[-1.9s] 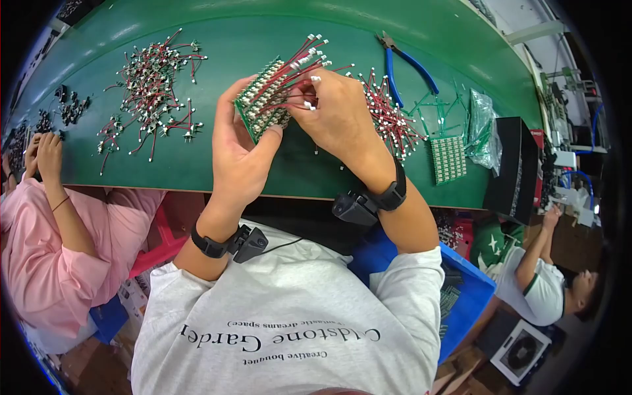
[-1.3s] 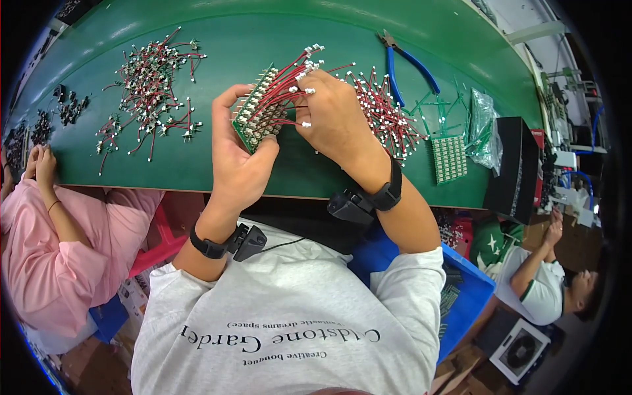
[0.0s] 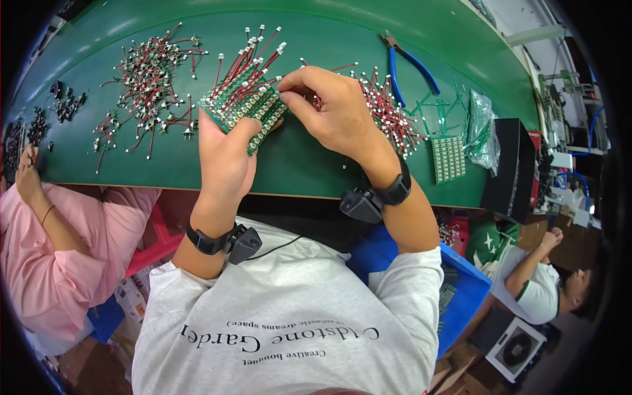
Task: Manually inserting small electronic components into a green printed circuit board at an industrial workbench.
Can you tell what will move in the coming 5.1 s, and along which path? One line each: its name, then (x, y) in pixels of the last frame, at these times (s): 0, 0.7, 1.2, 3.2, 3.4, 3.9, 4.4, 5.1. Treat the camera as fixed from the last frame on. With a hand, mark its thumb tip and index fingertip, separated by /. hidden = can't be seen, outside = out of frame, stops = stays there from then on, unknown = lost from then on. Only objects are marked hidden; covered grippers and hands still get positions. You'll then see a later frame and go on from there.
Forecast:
green circuit board panel: (245, 109) (253, 101) (259, 103) (217, 109) (221, 109) (248, 108) (255, 103) (262, 104)
red wire with white connectors: (294, 91) (281, 104) (285, 109) hidden hidden hidden hidden hidden
red wire with white connectors: hidden hidden hidden (317, 98) (313, 95) (291, 94) (282, 95) (292, 104)
left hand: (260, 121)/(241, 79) (270, 124)/(241, 81) (273, 129)/(247, 82) (220, 118)/(211, 82) (226, 117)/(217, 83) (261, 121)/(243, 83) (271, 126)/(245, 81) (274, 127)/(255, 81)
right hand: (288, 96)/(286, 85) (286, 95)/(292, 87) (288, 101)/(293, 89) (314, 101)/(309, 93) (312, 95)/(307, 89) (285, 98)/(283, 90) (287, 102)/(289, 93) (284, 107)/(291, 98)

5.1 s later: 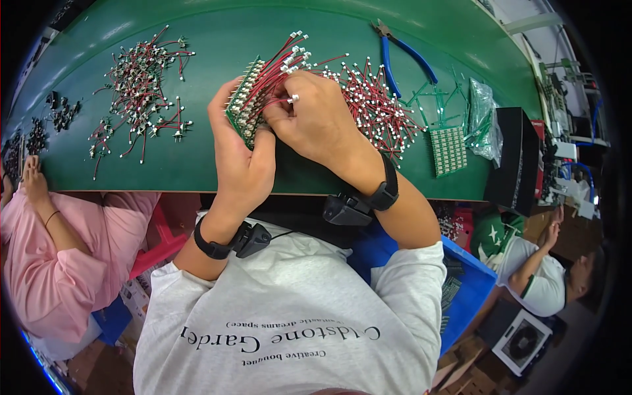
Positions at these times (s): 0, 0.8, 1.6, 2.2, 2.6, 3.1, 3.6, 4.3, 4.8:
green circuit board panel: (249, 102) (217, 104) (228, 102) (240, 99) (248, 103) (209, 104) (221, 104) (236, 95) (241, 96)
red wire with white connectors: hidden hidden hidden hidden hidden hidden (302, 74) (265, 87) (271, 90)
left hand: (263, 125)/(240, 79) (232, 114)/(213, 80) (244, 119)/(218, 80) (261, 119)/(233, 77) (261, 124)/(236, 78) (225, 117)/(200, 84) (234, 115)/(210, 83) (257, 118)/(249, 89) (260, 119)/(253, 89)
right hand: (273, 104)/(279, 94) (330, 57)/(327, 50) (270, 95)/(273, 87) (269, 103)/(271, 88) (276, 102)/(274, 86) (318, 56)/(319, 46) (304, 62)/(299, 56) (263, 97)/(269, 88) (264, 96)/(268, 89)

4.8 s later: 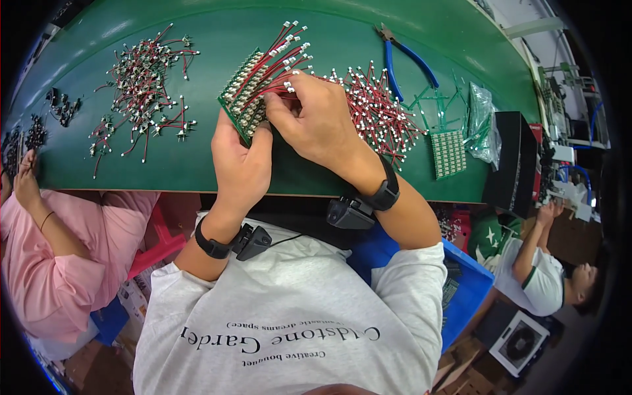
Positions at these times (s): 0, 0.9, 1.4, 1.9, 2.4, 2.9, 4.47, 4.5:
green circuit board panel: (246, 97) (253, 98) (216, 100) (220, 99) (229, 99) (242, 93) (239, 100) (232, 102)
red wire with white connectors: hidden hidden hidden (304, 73) (297, 74) (272, 88) hidden hidden
left hand: (265, 121)/(258, 90) (266, 125)/(265, 95) (233, 117)/(223, 87) (236, 119)/(224, 89) (242, 117)/(231, 85) (260, 115)/(252, 88) (250, 125)/(246, 88) (246, 122)/(241, 86)
right hand: (269, 98)/(273, 90) (276, 97)/(277, 84) (315, 69)/(316, 61) (303, 73)/(307, 68) (295, 76)/(292, 72) (270, 105)/(274, 100) (315, 56)/(327, 41) (318, 56)/(327, 43)

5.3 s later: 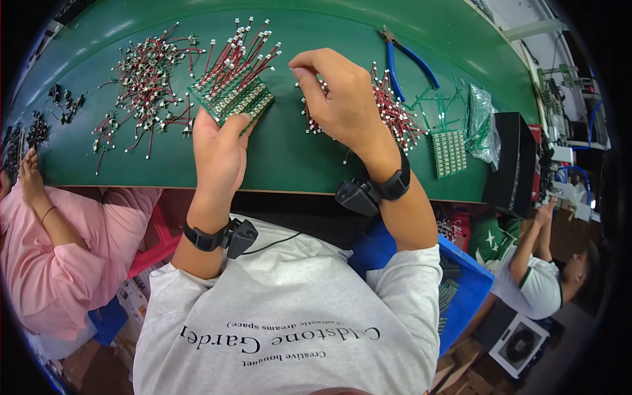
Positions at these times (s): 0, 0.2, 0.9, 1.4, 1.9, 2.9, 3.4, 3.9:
green circuit board panel: (232, 96) (240, 93) (255, 88) (261, 90) (266, 88) (245, 98) (227, 99) (233, 92)
red wire with white connectors: (304, 69) (292, 85) (280, 79) (293, 83) (298, 87) hidden hidden hidden
red wire with white connectors: hidden hidden hidden hidden hidden hidden (308, 79) (292, 88)
left hand: (244, 113)/(235, 82) (255, 111)/(245, 80) (275, 111)/(267, 79) (277, 112)/(269, 76) (270, 118)/(260, 71) (256, 123)/(249, 85) (238, 115)/(228, 85) (247, 111)/(236, 80)
right hand: (300, 70)/(297, 64) (289, 87)/(285, 77) (277, 98)/(281, 91) (281, 101)/(281, 96) (279, 102)/(280, 97) (330, 55)/(336, 44) (302, 87)/(305, 78) (285, 90)/(279, 80)

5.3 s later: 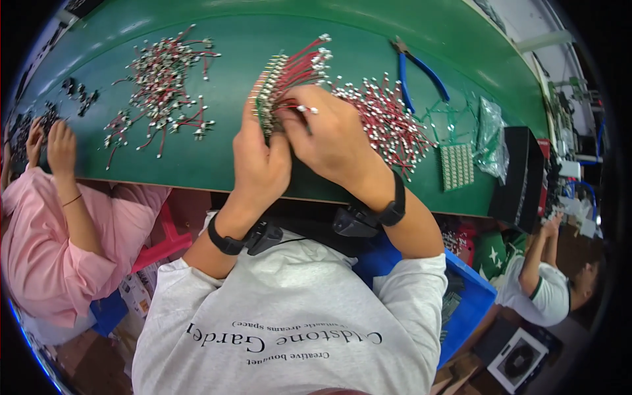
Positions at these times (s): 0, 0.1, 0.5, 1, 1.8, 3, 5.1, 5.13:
green circuit board panel: (270, 95) (276, 96) (267, 99) (232, 99) (233, 97) (252, 91) (276, 91) (275, 91)
red wire with white connectors: hidden hidden hidden (302, 90) (302, 85) (280, 111) hidden hidden
left hand: (276, 127)/(266, 81) (278, 132)/(269, 82) (269, 128)/(262, 88) (244, 120)/(233, 88) (248, 120)/(235, 84) (264, 116)/(259, 85) (269, 129)/(265, 78) (268, 128)/(266, 79)
right hand: (288, 113)/(288, 102) (293, 111)/(291, 99) (331, 72)/(335, 59) (320, 94)/(322, 89) (319, 71)/(319, 68) (279, 112)/(273, 104) (285, 116)/(289, 111) (285, 115)/(289, 110)

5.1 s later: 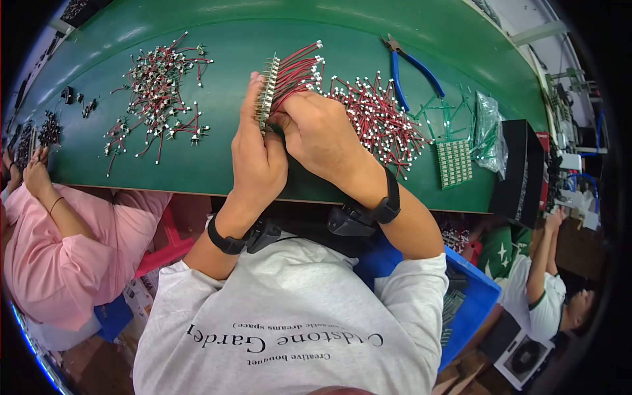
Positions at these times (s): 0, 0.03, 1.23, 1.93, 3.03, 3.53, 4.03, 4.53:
green circuit board panel: (268, 94) (267, 94) (253, 96) (255, 98) (262, 99) (266, 94) (234, 105) (228, 110)
left hand: (262, 132)/(256, 82) (261, 131)/(256, 82) (270, 119)/(256, 82) (273, 119)/(248, 78) (263, 137)/(249, 87) (267, 133)/(253, 81) (245, 127)/(234, 89) (238, 127)/(228, 90)
right hand: (277, 118)/(280, 113) (277, 118)/(280, 112) (271, 124)/(270, 113) (271, 128)/(275, 119) (275, 129)/(273, 125) (277, 121)/(275, 118) (339, 58)/(348, 43) (306, 104)/(305, 96)

